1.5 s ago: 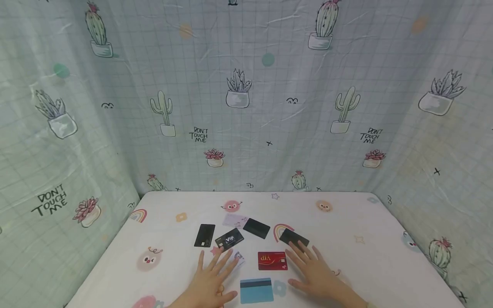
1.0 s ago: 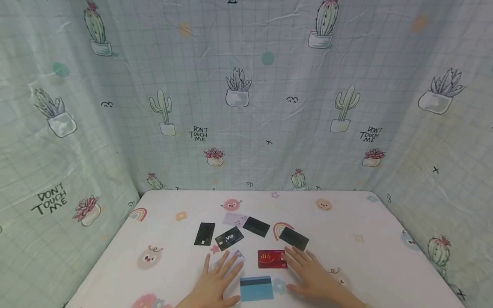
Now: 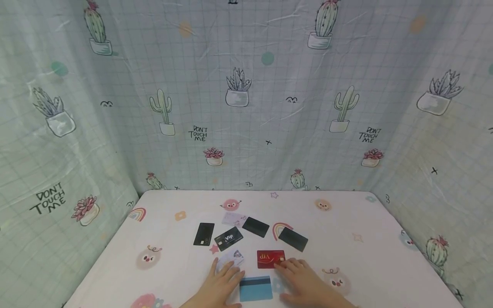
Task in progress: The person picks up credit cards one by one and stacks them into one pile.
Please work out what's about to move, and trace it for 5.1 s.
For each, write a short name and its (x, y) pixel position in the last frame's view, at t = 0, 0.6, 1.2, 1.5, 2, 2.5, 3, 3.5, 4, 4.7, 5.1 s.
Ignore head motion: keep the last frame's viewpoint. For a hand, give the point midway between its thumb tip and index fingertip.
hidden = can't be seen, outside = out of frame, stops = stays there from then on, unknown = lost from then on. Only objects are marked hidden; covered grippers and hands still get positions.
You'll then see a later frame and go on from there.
right hand: (273, 282) (270, 289) (266, 290) (266, 292) (265, 292) (264, 293) (263, 293) (263, 294) (264, 295) (265, 291) (267, 290)

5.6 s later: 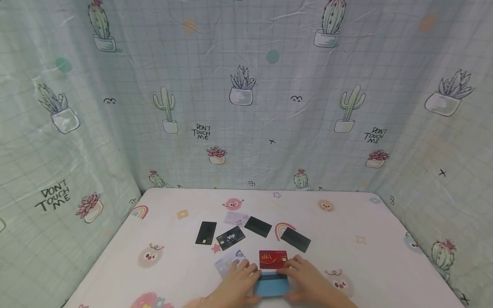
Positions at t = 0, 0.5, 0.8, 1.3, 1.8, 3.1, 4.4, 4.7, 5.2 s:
light blue card with dark stripe: (272, 284) (280, 284) stops
left hand: (260, 288) (269, 289) (270, 290) (268, 291) (268, 292) (269, 291) (267, 292) (266, 288) (266, 275)
right hand: (277, 286) (285, 287) (288, 287) (285, 288) (286, 288) (285, 288) (286, 286) (287, 281) (287, 275)

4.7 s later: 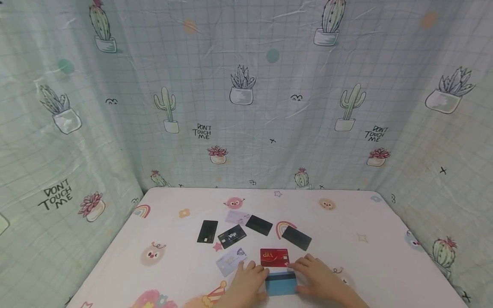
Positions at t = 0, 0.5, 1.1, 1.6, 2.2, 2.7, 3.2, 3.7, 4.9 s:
left hand: (267, 286) (267, 273) (267, 266) (267, 262) stops
right hand: (288, 280) (288, 273) (287, 265) (286, 262) (283, 261) stops

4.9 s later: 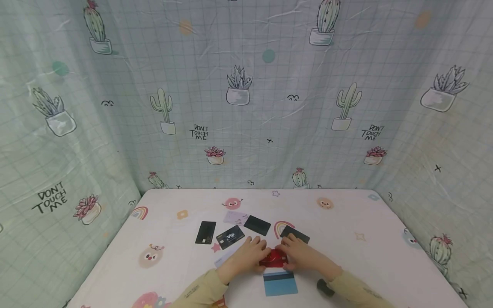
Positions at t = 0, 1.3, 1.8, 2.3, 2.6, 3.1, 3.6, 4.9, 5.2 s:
red VIP card: (273, 258) (274, 258) (274, 259) (274, 258) (275, 257) (275, 258) (275, 258) (278, 264) (279, 267)
right hand: (278, 261) (279, 261) (279, 262) (279, 262) (280, 261) (280, 260) (280, 260) (283, 267) (285, 270)

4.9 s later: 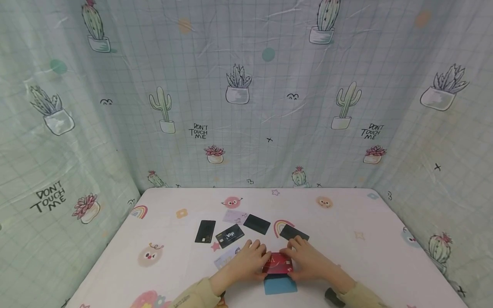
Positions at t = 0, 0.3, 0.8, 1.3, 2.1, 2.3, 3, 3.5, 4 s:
red VIP card: (277, 263) (279, 265) (279, 269) (280, 273) (281, 279) stops
left hand: (269, 267) (269, 269) (269, 272) (270, 278) (272, 284) (272, 285) (273, 286) (270, 286) (268, 286)
right hand: (283, 266) (284, 268) (284, 270) (286, 275) (288, 281) stops

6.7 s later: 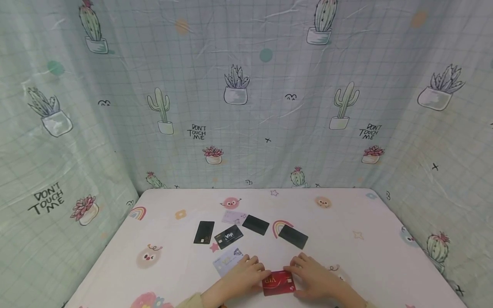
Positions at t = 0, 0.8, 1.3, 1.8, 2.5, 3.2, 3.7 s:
left hand: (266, 284) (256, 278) (248, 270) (238, 269) (227, 271) (220, 273) (219, 273)
right hand: (286, 284) (286, 282) (284, 279) (278, 276) (264, 271) (251, 268) (245, 263)

